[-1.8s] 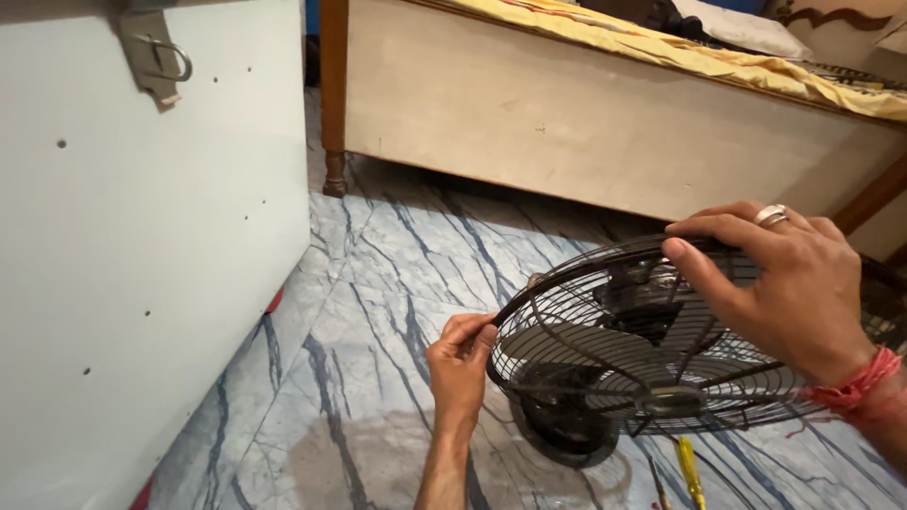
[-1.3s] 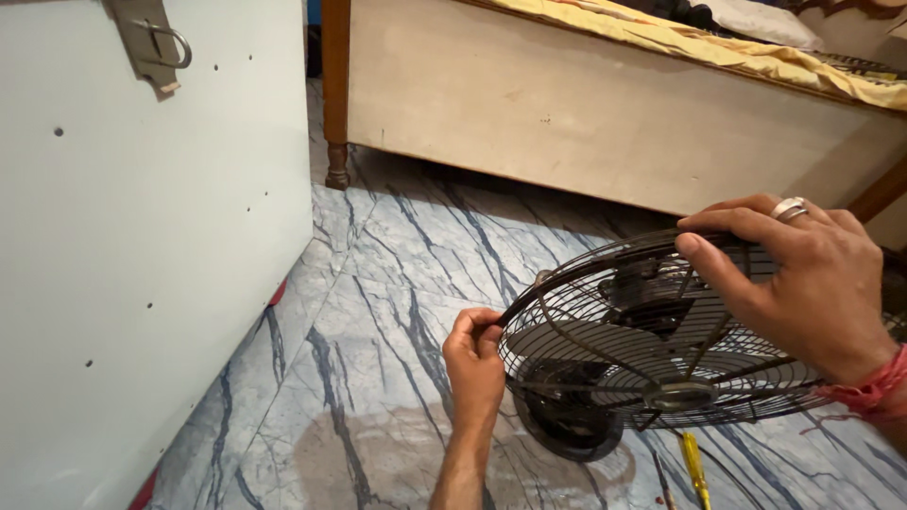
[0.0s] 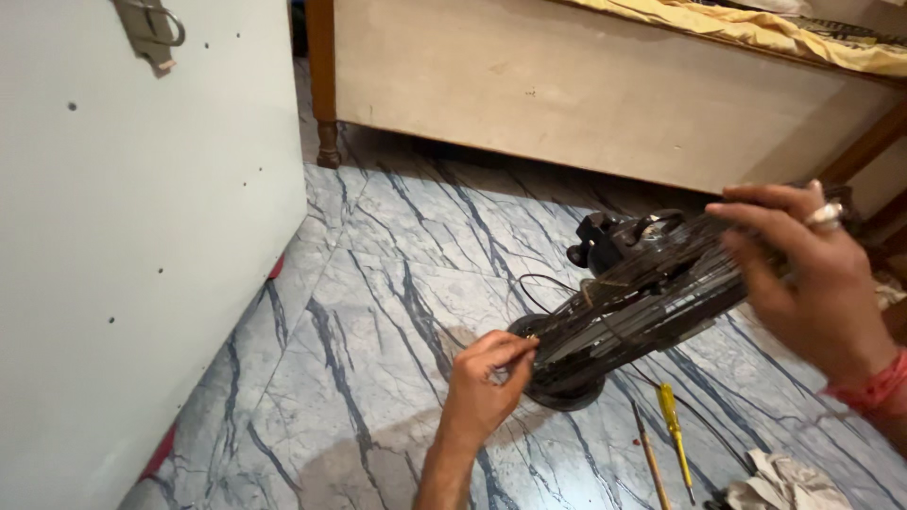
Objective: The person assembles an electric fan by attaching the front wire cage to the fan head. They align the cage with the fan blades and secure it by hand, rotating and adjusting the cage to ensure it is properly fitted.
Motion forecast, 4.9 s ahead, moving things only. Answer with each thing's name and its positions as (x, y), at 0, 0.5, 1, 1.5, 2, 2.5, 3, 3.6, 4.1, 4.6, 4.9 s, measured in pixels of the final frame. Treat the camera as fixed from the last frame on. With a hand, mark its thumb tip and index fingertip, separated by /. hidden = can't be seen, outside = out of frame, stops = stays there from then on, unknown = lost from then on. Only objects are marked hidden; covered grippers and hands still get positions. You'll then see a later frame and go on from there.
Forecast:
black electric fan with wire cage: (659, 295) (652, 285) (647, 285) (650, 282) (652, 283) (653, 283) (643, 279) (647, 283) (647, 294) (651, 280) (647, 279)
left hand: (531, 355)/(538, 339) (537, 352)/(539, 335) (534, 356)/(540, 336) (533, 362)/(535, 342) (534, 362)/(534, 344) (529, 362)/(534, 348) (539, 367)/(538, 350) (537, 368)/(538, 351) (506, 336)/(509, 322) (503, 309)/(500, 298) (497, 299)/(493, 293)
right hand: (723, 249)/(712, 220) (602, 369)/(568, 341) (595, 368)/(549, 341) (581, 351)/(551, 328) (554, 358)/(551, 337) (584, 364)/(553, 338) (602, 383)/(565, 352) (603, 379)/(562, 354) (645, 304)/(657, 221) (609, 277)/(614, 214) (601, 265)/(609, 207)

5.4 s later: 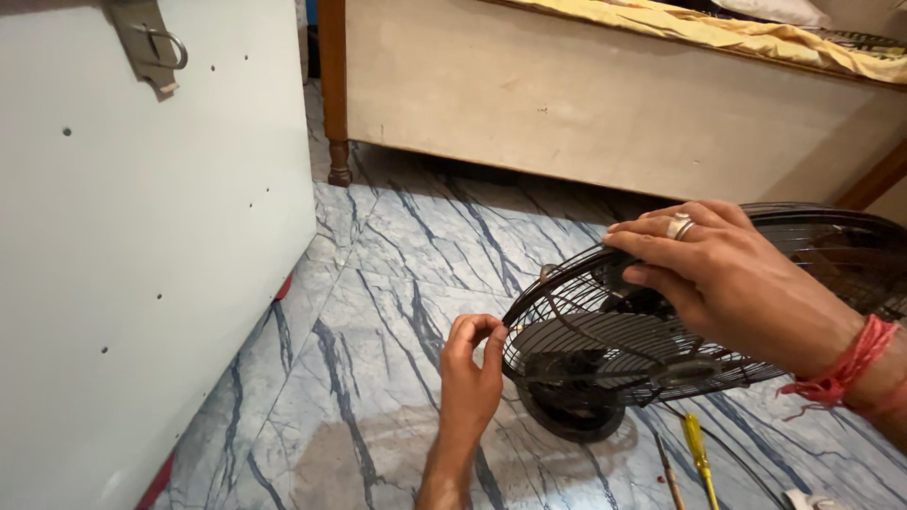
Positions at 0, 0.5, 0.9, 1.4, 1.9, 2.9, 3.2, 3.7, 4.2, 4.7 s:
black electric fan with wire cage: (669, 319) (671, 317) (666, 318) (661, 317) (684, 298) (681, 298) (679, 300) (681, 301) (686, 301) (679, 305)
right hand: (628, 283)/(607, 238) (618, 284)/(601, 236) (610, 284)/(595, 236) (614, 282)/(594, 236) (568, 309)/(567, 252) (569, 302)/(571, 255) (567, 304)/(566, 254) (563, 304)/(564, 258) (564, 307)/(562, 261) (559, 309)/(559, 264)

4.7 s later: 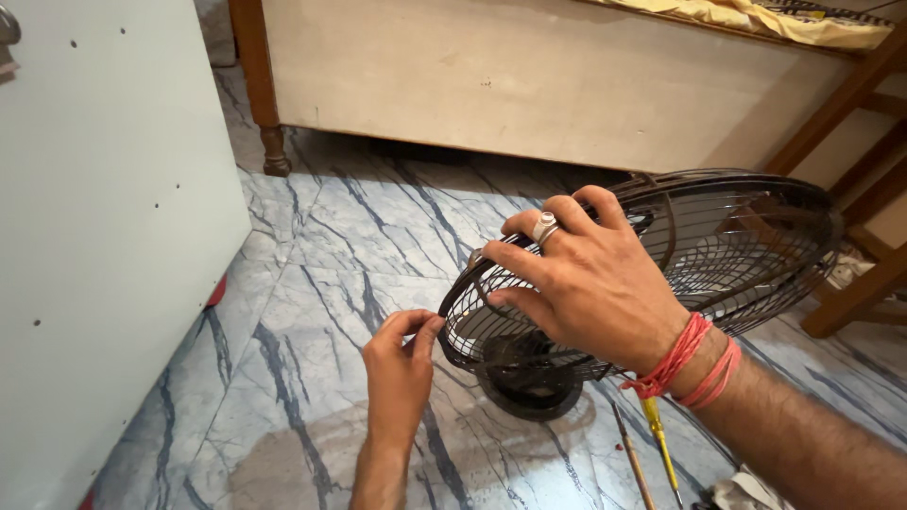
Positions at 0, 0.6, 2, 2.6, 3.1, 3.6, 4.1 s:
black electric fan with wire cage: (618, 286) (623, 287) (615, 291) (596, 306) (594, 305) (592, 305) (585, 306)
left hand: (438, 319)/(435, 315) (439, 320)/(435, 315) (453, 348)/(451, 333) (456, 370)/(448, 357) (458, 369)/(451, 356) (456, 367)/(448, 357) (481, 368)/(484, 357)
right hand: (491, 302)/(490, 253) (496, 298)/(489, 256) (550, 290)/(536, 247) (576, 283)/(568, 262) (602, 286)/(571, 248) (598, 264)/(601, 232) (630, 257)/(636, 243)

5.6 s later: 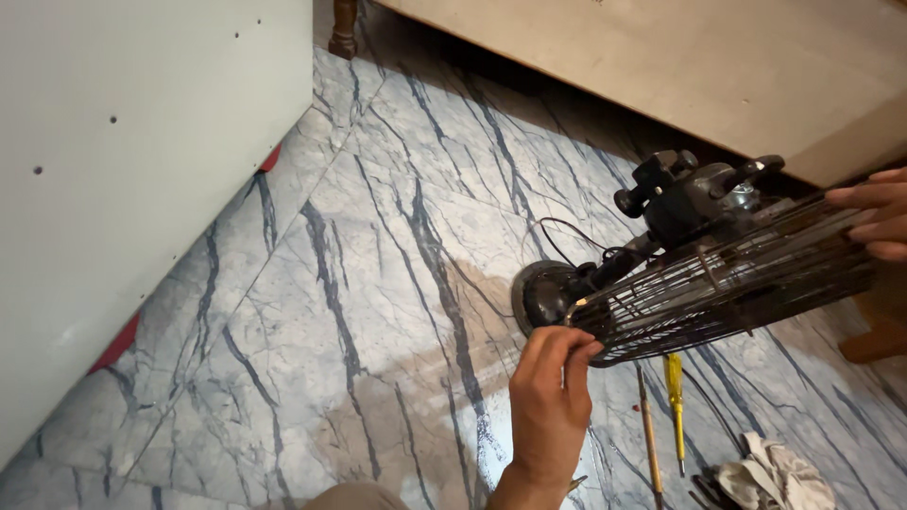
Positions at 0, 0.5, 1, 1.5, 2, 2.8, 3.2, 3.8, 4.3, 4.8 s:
black electric fan with wire cage: (709, 266) (715, 270) (730, 259) (750, 263) (741, 261) (737, 257) (711, 255) (708, 254) stops
left hand: (588, 344)/(586, 338) (600, 347)/(602, 329) (592, 336)/(597, 317) (592, 333)/(585, 321) (587, 331)/(576, 320) (545, 273)/(536, 257) (544, 268)/(535, 255) (554, 277)/(550, 266) (568, 267)/(567, 256) (565, 277)/(575, 263)
right hand: (860, 241)/(860, 235) (863, 239)/(856, 233) (848, 230)/(869, 224) (833, 212)/(850, 216) (799, 221)/(832, 211) (630, 234)/(596, 216) (598, 268)/(571, 244) (616, 293)/(593, 232) (612, 305)/(611, 241) (616, 304)/(610, 241)

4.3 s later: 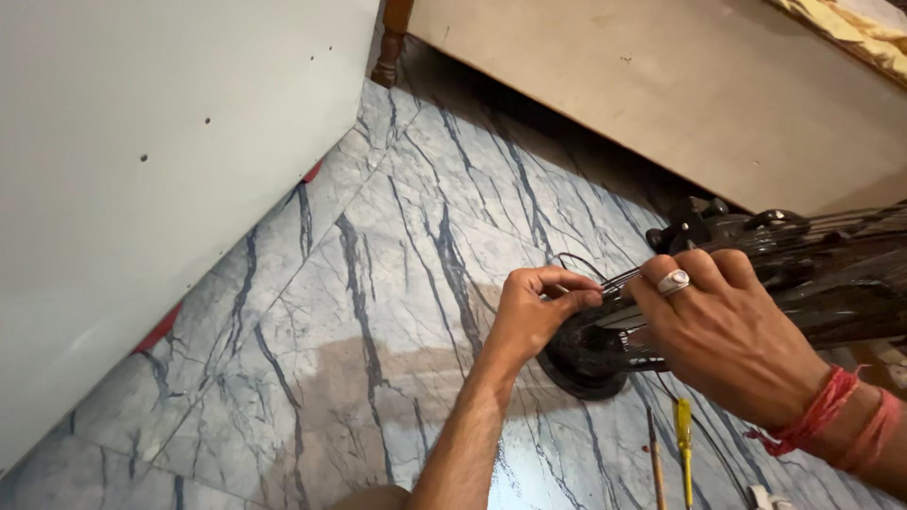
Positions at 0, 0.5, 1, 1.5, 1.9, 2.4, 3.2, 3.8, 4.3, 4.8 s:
black electric fan with wire cage: (730, 297) (731, 300) (730, 295) (721, 298) (718, 297) (723, 294) (785, 283) (774, 293) (777, 299) (767, 298)
left hand: (602, 299)/(601, 289) (599, 308)/(611, 295) (585, 317)/(595, 300) (584, 309)/(586, 296) (581, 306)/(583, 293) (578, 302)/(582, 290) (576, 294)/(582, 285) (555, 287)/(558, 278) (560, 279)/(563, 267) (561, 276)/(562, 269)
right hand: (642, 337)/(644, 278) (646, 336)/(643, 279) (634, 340)/(633, 279) (658, 306)/(622, 282) (644, 311)/(618, 278) (636, 306)/(614, 275) (630, 300)/(607, 274) (847, 241)/(848, 201) (838, 220)/(811, 192) (810, 239)/(768, 191)

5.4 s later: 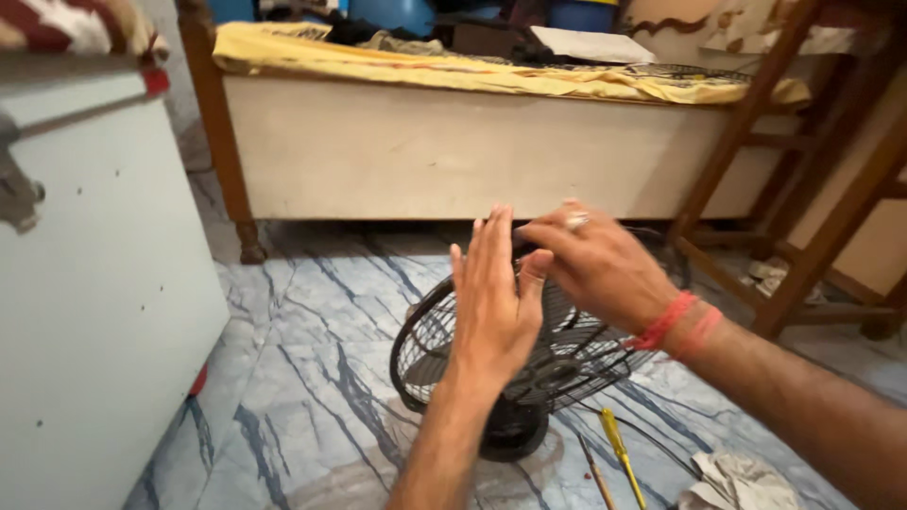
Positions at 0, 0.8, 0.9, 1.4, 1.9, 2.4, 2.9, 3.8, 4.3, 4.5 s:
black electric fan with wire cage: (531, 333) (585, 340) (590, 340) (568, 326) (538, 321) (559, 314) (561, 322) (538, 313) (547, 324) (547, 320)
left hand: (547, 254)/(507, 209) (511, 254)/(496, 225) (512, 251)/(498, 222) (538, 242)/(510, 211) (549, 251)/(505, 206) (556, 249)/(512, 201) (551, 253)/(517, 213) (580, 235)/(531, 203) (592, 239)/(530, 206) (592, 236)/(526, 202)
right hand: (536, 262)/(526, 226) (682, 274)/(672, 243) (686, 284)/(685, 246) (669, 374)/(655, 358) (678, 361)/(647, 368) (697, 308)/(691, 296) (648, 358)/(631, 348) (580, 400)/(576, 390) (595, 411)/(596, 397) (595, 400)/(591, 390)

